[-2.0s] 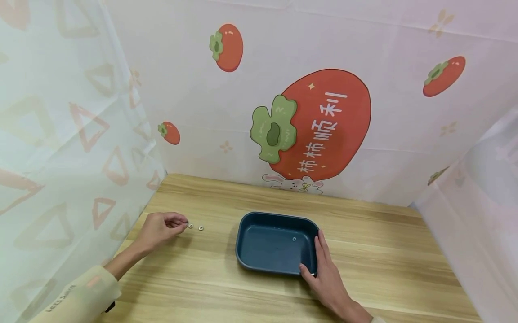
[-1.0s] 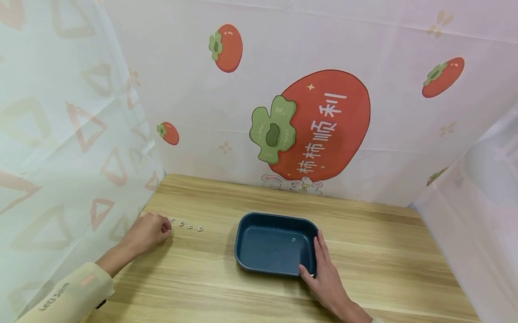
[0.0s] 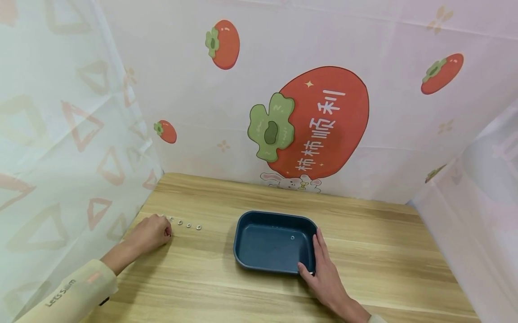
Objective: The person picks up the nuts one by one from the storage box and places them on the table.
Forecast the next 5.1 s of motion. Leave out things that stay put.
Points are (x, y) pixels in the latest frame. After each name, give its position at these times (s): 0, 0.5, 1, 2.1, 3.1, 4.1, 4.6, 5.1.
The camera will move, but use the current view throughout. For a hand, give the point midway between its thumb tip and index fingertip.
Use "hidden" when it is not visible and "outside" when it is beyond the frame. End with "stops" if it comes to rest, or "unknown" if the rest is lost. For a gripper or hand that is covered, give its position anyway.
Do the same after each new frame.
left hand: (161, 238) (159, 236) (176, 225) (242, 212) (281, 230) (289, 235) stops

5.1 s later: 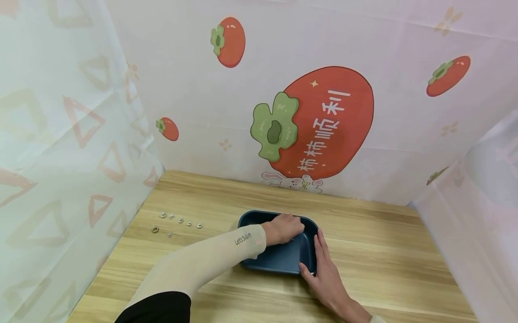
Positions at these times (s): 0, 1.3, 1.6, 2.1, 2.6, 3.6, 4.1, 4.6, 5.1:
small silver nut: hidden (290, 233) (289, 230) (288, 228) (283, 226) (256, 224) (233, 220) (209, 217) (189, 222)
left hand: (292, 236) (287, 234) (285, 232) (285, 229) (280, 228) (253, 226) (229, 222) (204, 219) (184, 224)

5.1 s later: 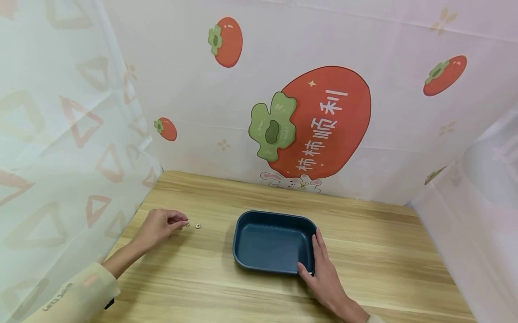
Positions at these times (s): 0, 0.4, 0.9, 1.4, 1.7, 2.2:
small silver nut: (187, 222) (184, 227) (184, 232) (185, 235) stops
left hand: (182, 224) (179, 229) (178, 233) (179, 238) stops

